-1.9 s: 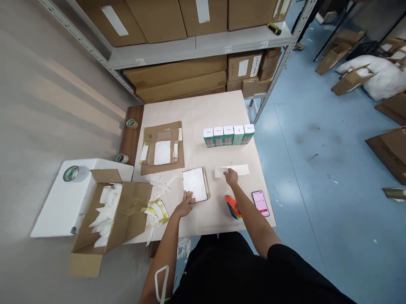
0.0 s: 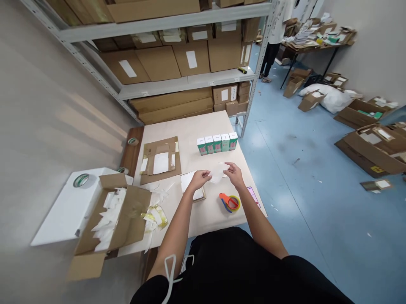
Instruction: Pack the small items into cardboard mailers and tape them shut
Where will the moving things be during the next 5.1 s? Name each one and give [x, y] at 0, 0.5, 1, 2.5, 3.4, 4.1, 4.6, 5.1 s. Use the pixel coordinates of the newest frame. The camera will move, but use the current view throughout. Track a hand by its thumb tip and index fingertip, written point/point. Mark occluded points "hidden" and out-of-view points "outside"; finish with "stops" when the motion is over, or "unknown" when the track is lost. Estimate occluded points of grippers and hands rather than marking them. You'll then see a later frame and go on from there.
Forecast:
white adhesive label: [217, 174] [193, 170] [194, 171] [195, 185] [144, 202] [32, 292] outside outside
label backing paper: hidden hidden hidden hidden [178, 190] [103, 239] outside hidden
left hand: [213, 176]/[212, 176] [194, 179]/[193, 178] [194, 179]/[194, 178] [192, 184]/[194, 190] [137, 209]/[147, 213] outside/[49, 297] outside outside
right hand: [224, 171]/[224, 164] [206, 183]/[205, 182] [206, 182]/[206, 181] [204, 184]/[206, 187] [188, 189]/[194, 186] [102, 244]/[113, 237] outside unknown

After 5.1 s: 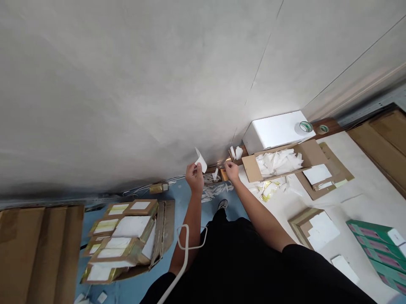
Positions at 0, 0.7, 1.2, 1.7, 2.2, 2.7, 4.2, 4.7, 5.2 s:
white adhesive label: [201, 160] [305, 175] [347, 233] [331, 228] [319, 224] [315, 221] [314, 220] [313, 219] [306, 198]
small taped cardboard parcel: [315, 231] [315, 231] [315, 231] [315, 231] [315, 231] [315, 231] [315, 231] [315, 219] [311, 208]
left hand: [199, 163]/[201, 164] [299, 190]/[299, 187] [330, 227]/[318, 218] [319, 227]/[314, 221] [302, 220]/[302, 219] [299, 217]/[299, 217] [300, 219]/[304, 216] [304, 222]/[306, 213] [302, 212]/[300, 202]

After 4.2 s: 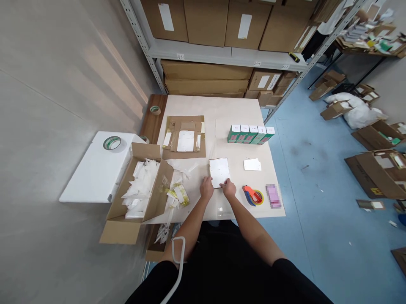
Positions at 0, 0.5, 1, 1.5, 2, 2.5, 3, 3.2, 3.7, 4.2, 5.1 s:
white adhesive label: [219, 172] [218, 172] [199, 170] hidden hidden hidden hidden hidden hidden hidden hidden
small taped cardboard parcel: [219, 173] [217, 172] [207, 172] [207, 174] [213, 184] [191, 244] outside outside outside outside hidden
left hand: [213, 184]/[213, 179] [216, 182]/[214, 173] [207, 182]/[202, 175] [209, 190]/[204, 179] [218, 197]/[209, 187] [197, 256]/[181, 252] outside outside outside outside outside
right hand: [221, 184]/[224, 184] [224, 186]/[228, 180] [214, 186]/[215, 180] [217, 187]/[213, 178] [224, 191]/[219, 182] [198, 243]/[187, 238] outside outside outside outside outside

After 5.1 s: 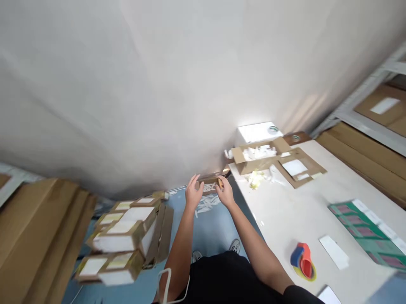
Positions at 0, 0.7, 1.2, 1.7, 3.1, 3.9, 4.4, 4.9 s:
orange and blue tape dispenser: [303, 262] [303, 262] [303, 262] [303, 262] [333, 225] [343, 192] [333, 177] [311, 171]
left hand: [202, 182]/[200, 175] [290, 175]/[293, 169] unknown
right hand: [217, 186]/[216, 177] [302, 186]/[306, 180] [320, 191]/[331, 189] [328, 205]/[342, 206] [328, 228]/[332, 227] [332, 199]/[337, 194] [322, 183]/[326, 179] [304, 175]/[314, 171]

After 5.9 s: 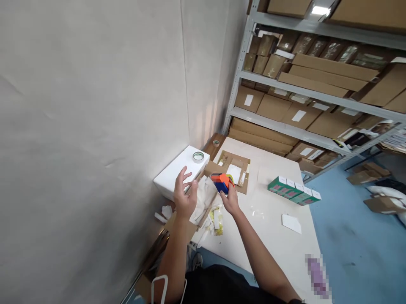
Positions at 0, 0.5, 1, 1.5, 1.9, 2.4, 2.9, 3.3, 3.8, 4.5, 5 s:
orange and blue tape dispenser: [222, 182] [182, 180] [177, 182] [177, 176] stops
green and white product box: [277, 184] [277, 184] [277, 184] [277, 184] [277, 184] [277, 184] [277, 184] [275, 180] [274, 189] [253, 210] [247, 216]
left hand: [196, 182]/[186, 167] [147, 198]/[144, 187] [171, 190]/[169, 180] [236, 188]/[238, 180] [270, 201]/[273, 194] [284, 197]/[285, 191] [282, 189]/[281, 181] [274, 188]/[276, 179] [275, 193]/[277, 187] [253, 217]/[255, 206] [249, 219]/[251, 209]
right hand: [221, 191]/[223, 182] [180, 187]/[179, 182] [187, 185]/[187, 176] [247, 195]/[249, 186] [281, 215]/[282, 210] [290, 201]/[292, 194] [285, 192]/[287, 184] [280, 191]/[281, 182] [279, 195]/[278, 186] [260, 219]/[257, 207] [255, 231]/[251, 215]

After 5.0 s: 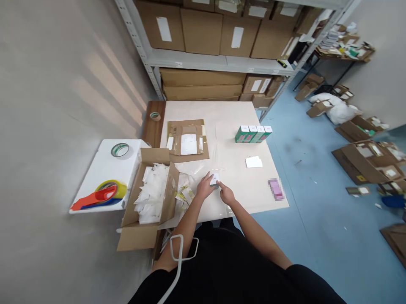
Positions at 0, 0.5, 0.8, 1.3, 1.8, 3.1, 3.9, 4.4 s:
left hand: [214, 186]/[213, 175] [210, 184]/[213, 173] [218, 184]/[219, 175] [219, 185]/[220, 176] [219, 184]/[219, 177] [218, 178]/[217, 173] [221, 190]/[217, 176] [222, 190]/[215, 177]
right hand: [223, 191]/[216, 180] [217, 191]/[219, 175] [222, 191]/[225, 178] [224, 191]/[226, 178] [224, 192]/[225, 178] [219, 185]/[222, 182] [221, 185]/[222, 179] [220, 180]/[223, 172]

